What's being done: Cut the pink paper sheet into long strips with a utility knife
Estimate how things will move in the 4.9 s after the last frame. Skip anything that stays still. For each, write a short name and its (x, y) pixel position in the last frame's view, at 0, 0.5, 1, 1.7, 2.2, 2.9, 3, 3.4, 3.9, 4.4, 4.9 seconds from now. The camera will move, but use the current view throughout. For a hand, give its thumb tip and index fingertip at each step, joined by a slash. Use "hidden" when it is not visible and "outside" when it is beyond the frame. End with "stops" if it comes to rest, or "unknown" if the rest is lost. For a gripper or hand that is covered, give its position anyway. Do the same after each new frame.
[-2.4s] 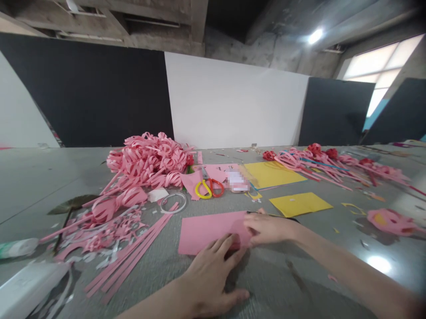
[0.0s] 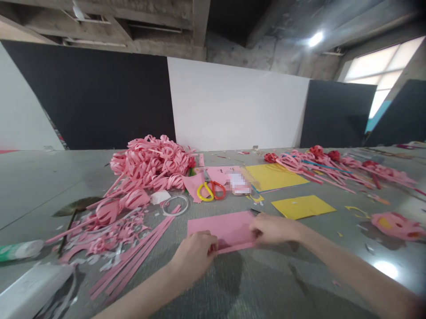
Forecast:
left hand: (211, 249)/(217, 255) (219, 247)/(212, 254) (214, 246)/(205, 252) (236, 289)/(227, 256) (242, 306)/(225, 260) (229, 308)/(204, 264) (227, 302)/(200, 264) (215, 250)/(223, 254) (214, 248)/(219, 248) (194, 251)/(205, 248) (183, 253)/(191, 255)
right hand: (258, 244)/(255, 244) (231, 244)/(234, 248) (228, 246)/(225, 235) (227, 247)/(224, 234) (227, 248)/(224, 234) (227, 248)/(225, 235) (227, 248)/(225, 235) (230, 246)/(222, 237) (232, 246)/(222, 235) (228, 246)/(222, 235) (227, 248)/(222, 236)

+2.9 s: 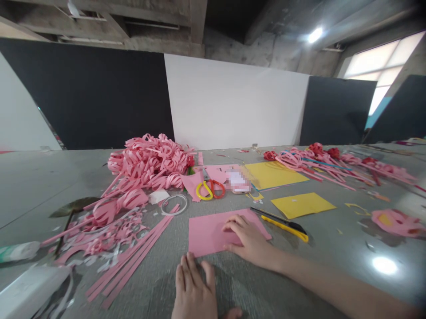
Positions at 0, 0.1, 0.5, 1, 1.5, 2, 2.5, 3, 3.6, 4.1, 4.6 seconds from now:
left hand: (228, 307)/(204, 264) (227, 301)/(200, 264) (214, 249)/(222, 253) (213, 248)/(218, 247) (193, 251)/(204, 247) (182, 252)/(190, 254) (237, 276)/(218, 240) (239, 280)/(218, 240) (239, 280)/(218, 239) (243, 291)/(235, 245) (242, 288)/(231, 247)
right hand: (226, 247)/(225, 234) (226, 247)/(224, 233) (229, 245)/(222, 236) (231, 245)/(221, 234) (227, 245)/(221, 234) (227, 247)/(221, 235) (227, 245)/(222, 235) (225, 248)/(219, 234) (242, 244)/(226, 234) (247, 243)/(228, 233) (249, 241)/(228, 228)

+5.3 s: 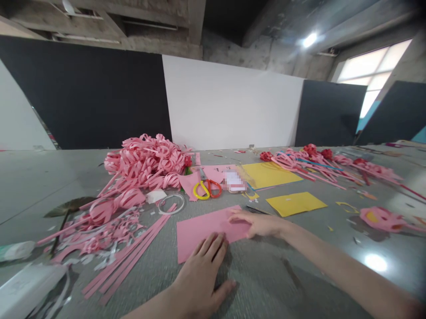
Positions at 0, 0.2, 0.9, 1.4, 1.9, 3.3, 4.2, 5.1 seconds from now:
pink paper sheet: (214, 230) (214, 230) (214, 230) (220, 248) (217, 250) (218, 255) (220, 252) (221, 251)
yellow and black utility knife: (258, 211) (258, 211) (258, 211) (258, 211) (258, 211) (258, 211) (274, 220) (246, 205)
right hand: (253, 237)/(229, 223) (259, 235)/(230, 222) (263, 226)/(233, 216) (237, 233)/(219, 234) (231, 259)/(228, 262) (230, 243)/(230, 234) (276, 222)/(272, 216) (256, 214)/(244, 201)

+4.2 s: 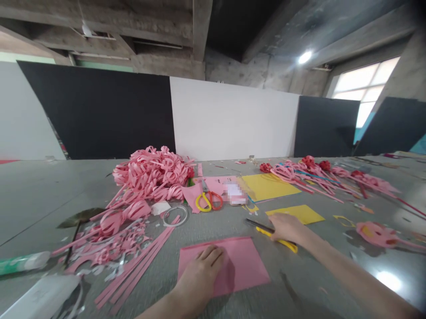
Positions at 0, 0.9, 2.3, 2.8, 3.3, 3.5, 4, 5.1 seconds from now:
yellow and black utility knife: (273, 234) (247, 210) (255, 204) (257, 224) (256, 222) (256, 222) (255, 222) (262, 224)
left hand: (211, 277)/(227, 255) (236, 280)/(245, 258) (236, 285)/(242, 254) stops
right hand: (275, 236)/(272, 229) (256, 228)/(245, 214) (258, 210)/(255, 211) (249, 238)/(251, 239) (247, 238)/(251, 239) (246, 239)/(250, 240) (247, 238)/(251, 237) (252, 237)/(255, 236)

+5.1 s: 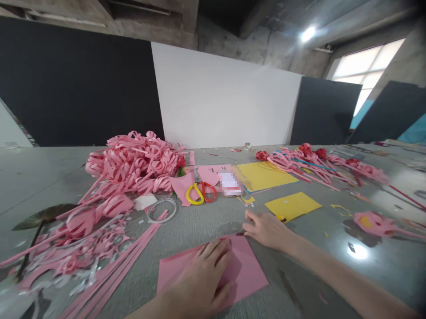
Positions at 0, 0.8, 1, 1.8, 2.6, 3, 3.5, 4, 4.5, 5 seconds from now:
pink paper sheet: (210, 273) (210, 272) (210, 273) (211, 274) (206, 289) (208, 291) (207, 293) (211, 278) stops
yellow and black utility knife: (264, 227) (267, 226) (268, 226) (274, 220) (255, 253) (255, 258) (255, 260) (262, 248) (261, 238) (253, 227)
left hand: (232, 286)/(237, 252) (231, 287)/(237, 252) (231, 286)/(237, 253) (225, 281)/(234, 256) (224, 241)/(229, 247) (230, 243)/(232, 250) (233, 242)/(229, 251) (217, 250)/(224, 243) (218, 276)/(222, 264) (217, 273)/(223, 257)
right hand: (247, 231)/(250, 229) (251, 231)/(254, 229) (251, 230)/(255, 228) (256, 220)/(260, 222) (232, 247)/(233, 229) (232, 253)/(231, 235) (233, 256)/(230, 235) (241, 238)/(240, 227) (244, 218)/(246, 221) (239, 232)/(235, 232)

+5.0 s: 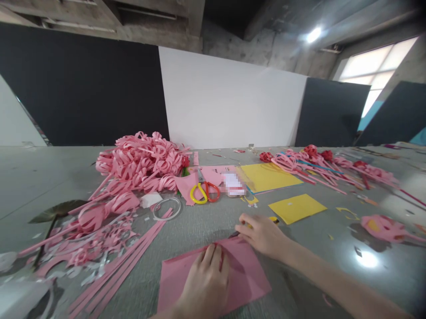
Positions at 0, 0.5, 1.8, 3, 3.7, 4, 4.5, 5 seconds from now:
yellow and black utility knife: (256, 227) (252, 230) (256, 230) (260, 229) (268, 226) (265, 237) (262, 252) (259, 257)
left hand: (220, 271)/(226, 255) (221, 269)/(227, 253) (216, 272)/(226, 255) (217, 272)/(226, 255) (216, 257)/(228, 256) (213, 237)/(216, 239) (216, 234)/(219, 243) (220, 237)/(220, 248)
right hand: (242, 232)/(238, 232) (242, 236)/(232, 233) (242, 235)/(237, 235) (248, 233)/(241, 233) (251, 229)/(244, 227) (244, 235)/(242, 219) (242, 250)/(246, 240) (241, 256)/(242, 245)

